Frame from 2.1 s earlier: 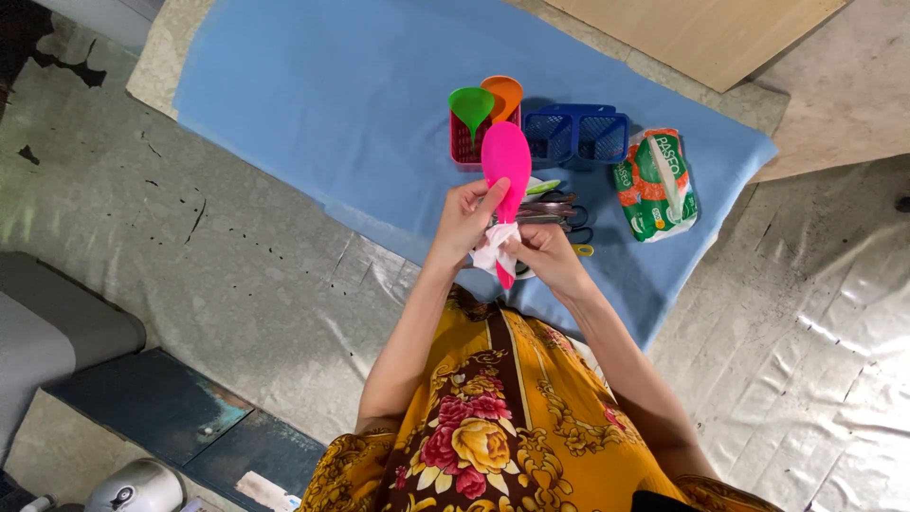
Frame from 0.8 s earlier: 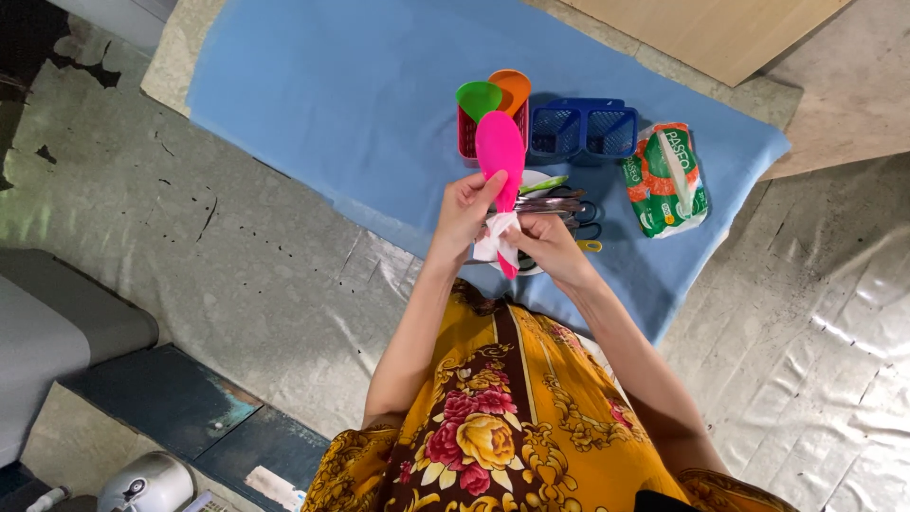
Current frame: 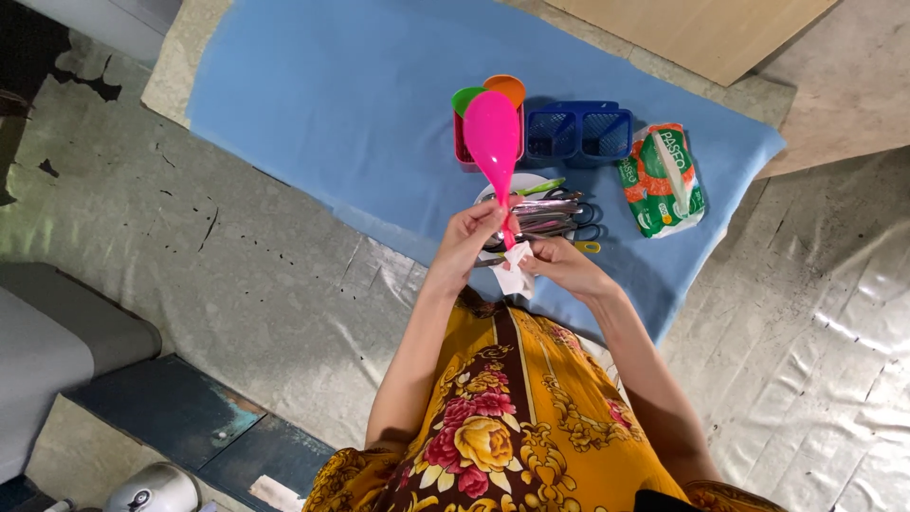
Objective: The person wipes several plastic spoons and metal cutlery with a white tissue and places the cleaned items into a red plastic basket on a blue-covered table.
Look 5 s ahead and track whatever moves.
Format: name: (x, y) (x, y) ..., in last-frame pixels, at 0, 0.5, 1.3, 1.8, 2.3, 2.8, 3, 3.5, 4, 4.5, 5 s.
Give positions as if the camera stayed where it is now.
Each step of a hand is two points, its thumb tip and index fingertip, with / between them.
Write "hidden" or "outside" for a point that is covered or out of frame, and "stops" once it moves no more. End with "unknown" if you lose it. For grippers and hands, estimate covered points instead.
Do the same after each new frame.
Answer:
pink plastic rice spoon: (499, 165) (505, 174) (508, 183) (516, 193) (528, 203) (544, 196) (551, 192) (548, 192) (551, 191) (546, 176) (541, 185)
white tissue: (513, 270) (572, 172) (517, 183) (518, 211) (566, 169) (540, 223) (547, 219) (587, 193) (534, 216) (564, 187) (534, 206)
left hand: (504, 210)/(512, 201) (486, 218)/(496, 206) (495, 235)/(502, 216) (499, 235)/(502, 221) (518, 248)/(516, 228) (517, 233)/(516, 209) (525, 230)/(523, 207) (521, 233)/(519, 210) (522, 230)/(518, 223) (518, 228)/(516, 207) (525, 234)/(529, 246)
right hand: (519, 259)/(523, 270) (604, 185)/(593, 154) (511, 195)/(511, 198) (516, 227)/(518, 225) (559, 186)/(563, 194) (538, 227)/(548, 232) (548, 221)/(547, 223) (587, 193)/(578, 174) (532, 209)/(536, 205) (557, 186)/(554, 192) (533, 200)/(538, 206)

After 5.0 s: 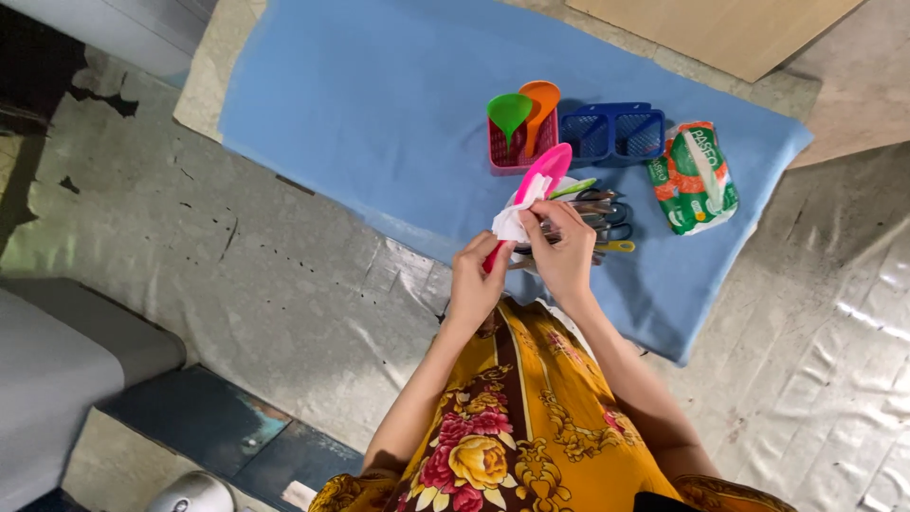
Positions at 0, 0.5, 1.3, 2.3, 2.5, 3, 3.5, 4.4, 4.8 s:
pink plastic rice spoon: (526, 193) (534, 204) (530, 194) (526, 153) (516, 120) (481, 114) stops
white tissue: (518, 216) (557, 166) (574, 179) (454, 198) (454, 198) (454, 198) (454, 198) (450, 219) (451, 228)
left hand: (511, 243)/(516, 254) (513, 248)/(523, 232) (505, 244)/(513, 230) (507, 207)/(514, 191) (504, 175)/(506, 153) (476, 158)/(472, 158) (452, 179)/(449, 173) (450, 246)/(436, 241) (454, 246)/(440, 243)
right hand: (518, 209)/(524, 215) (549, 166)/(557, 171) (580, 185)/(588, 182) (554, 163)/(558, 162) (550, 144)/(555, 144) (502, 149)/(513, 141) (512, 163)/(516, 147) (478, 216)/(468, 214) (476, 224)/(464, 219)

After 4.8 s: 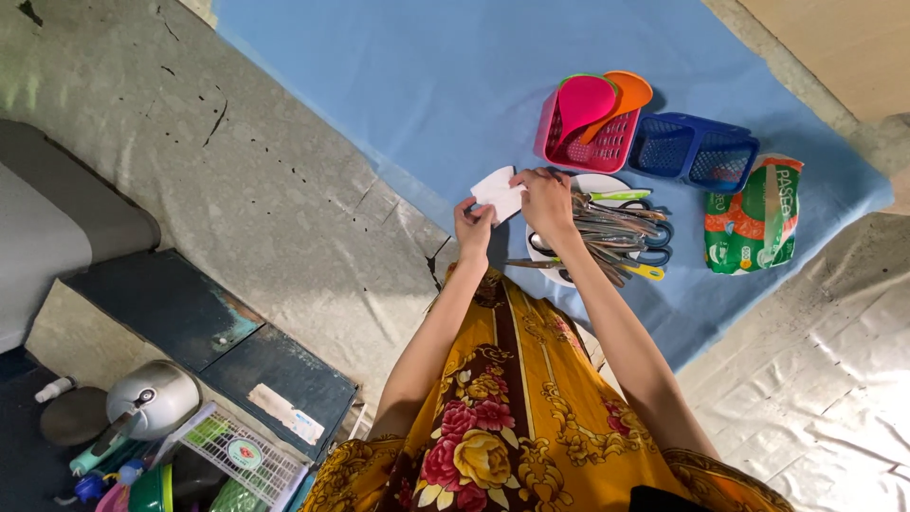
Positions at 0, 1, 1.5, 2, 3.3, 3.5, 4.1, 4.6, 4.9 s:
white tissue: (498, 193) (550, 219) (590, 260) (601, 252) (598, 251) (590, 227) (628, 234) (567, 224) (585, 246)
black-handled scissors: (552, 263) (552, 263) (552, 263) (552, 263) (552, 263) (552, 263) (552, 263) (546, 243) (549, 255)
left hand: (491, 207)/(475, 200) (530, 214)/(523, 191) (564, 229)/(563, 222) (574, 227)/(576, 227) (550, 216)/(559, 219) (548, 208)/(556, 206) (513, 236)/(510, 221) (512, 240)/(511, 243) (517, 242)/(511, 246)
right hand: (524, 194)/(513, 185) (576, 247)/(588, 219) (605, 268)/(609, 265) (630, 235)/(620, 234) (645, 226)/(626, 225) (595, 234)/(592, 220) (616, 250)/(602, 233) (553, 245)/(553, 235) (560, 259)/(569, 251)

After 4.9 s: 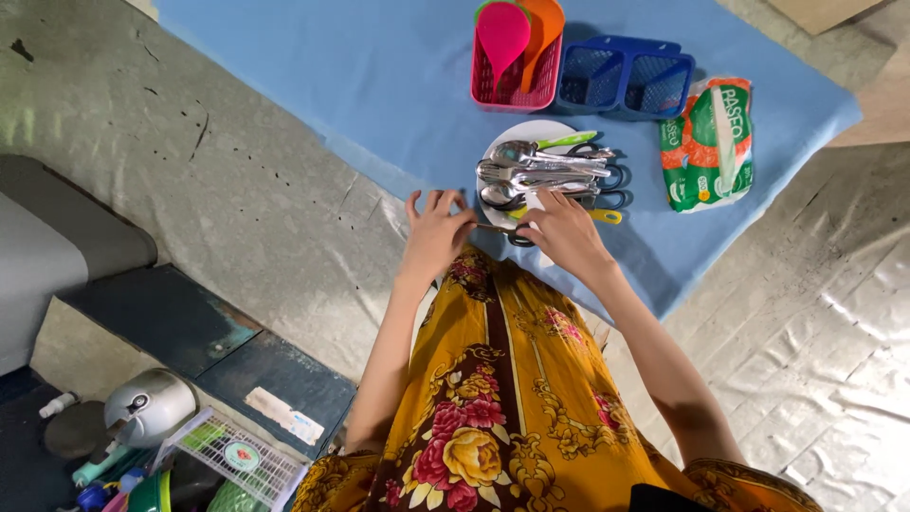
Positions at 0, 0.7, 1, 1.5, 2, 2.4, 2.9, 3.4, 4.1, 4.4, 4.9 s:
white tissue: (540, 215) (554, 225) (551, 241) (549, 253) (564, 250) (582, 187) (534, 191) (540, 182) (537, 190) (543, 185) (595, 144)
black-handled scissors: (510, 232) (518, 202) (517, 201) (526, 201) (517, 208) (507, 199) (511, 202) (523, 201) stops
left hand: (475, 220)/(470, 226) (520, 217)/(519, 210) (511, 213)/(520, 211) (526, 211)/(526, 208) (515, 210)/(510, 203) (498, 201)/(497, 202) (504, 202)/(505, 205) (525, 205)/(528, 214) stops
right hand: (522, 234)/(530, 226) (534, 221)/(535, 215) (536, 237)/(535, 227) (538, 242)/(534, 235) (552, 237)/(543, 227) (592, 191)/(622, 139) (571, 185)/(540, 187) (542, 194)/(538, 201) (536, 200)/(531, 194) (542, 189)/(545, 200) (608, 146)/(602, 132)

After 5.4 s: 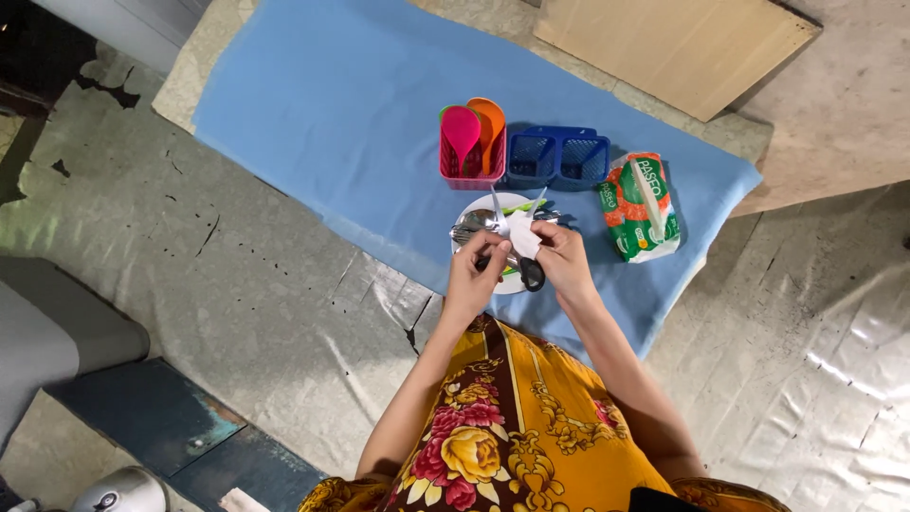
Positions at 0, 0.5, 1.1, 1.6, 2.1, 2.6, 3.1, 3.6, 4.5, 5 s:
white tissue: (523, 233) (558, 200) (523, 227) (522, 220) (516, 229) (519, 230) (521, 232) (556, 200) (561, 193) (510, 241)
black-handled scissors: (509, 242) (513, 244) (505, 244) (492, 237) (496, 228) (503, 239) (503, 249) (495, 253) (508, 256) (508, 242)
left hand: (505, 244)/(510, 250) (511, 247)/(515, 254) (502, 244)/(507, 250) (479, 235)/(489, 233) (510, 245)/(508, 216) (492, 241)/(487, 245) (492, 252)/(493, 267) (476, 254)/(483, 274) (490, 258)/(497, 277) (489, 246)/(497, 266)
right hand: (515, 241)/(519, 238) (558, 197)/(557, 193) (520, 229)/(523, 221) (525, 229)/(529, 219) (516, 230)/(513, 228) (517, 231)/(515, 235) (515, 227)/(517, 229) (554, 197)/(556, 194) (565, 183)/(561, 182) (504, 234)/(505, 235)

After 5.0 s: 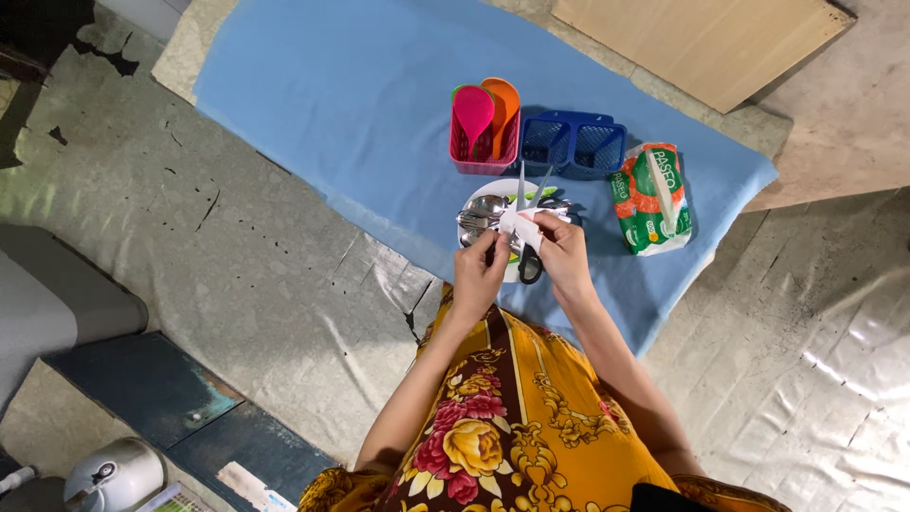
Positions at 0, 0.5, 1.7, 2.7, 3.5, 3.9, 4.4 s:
white tissue: (522, 229) (544, 198) (547, 233) (526, 258) (534, 262) (572, 221) (588, 192)
black-handled scissors: (520, 230) (519, 237) (501, 225) (497, 216) (505, 254) (512, 228) (513, 213)
left hand: (501, 234)/(507, 255) (499, 240)/(505, 264) (483, 231)/(495, 250) (481, 227)/(494, 218) (504, 249)/(493, 247) (494, 233)/(486, 237) (497, 220)/(502, 235)
right hand: (516, 222)/(517, 223) (536, 192)/(534, 194) (550, 235)/(544, 226) (518, 245)/(522, 255) (534, 259)/(548, 261) (597, 211)/(587, 207) (615, 182)/(579, 181)

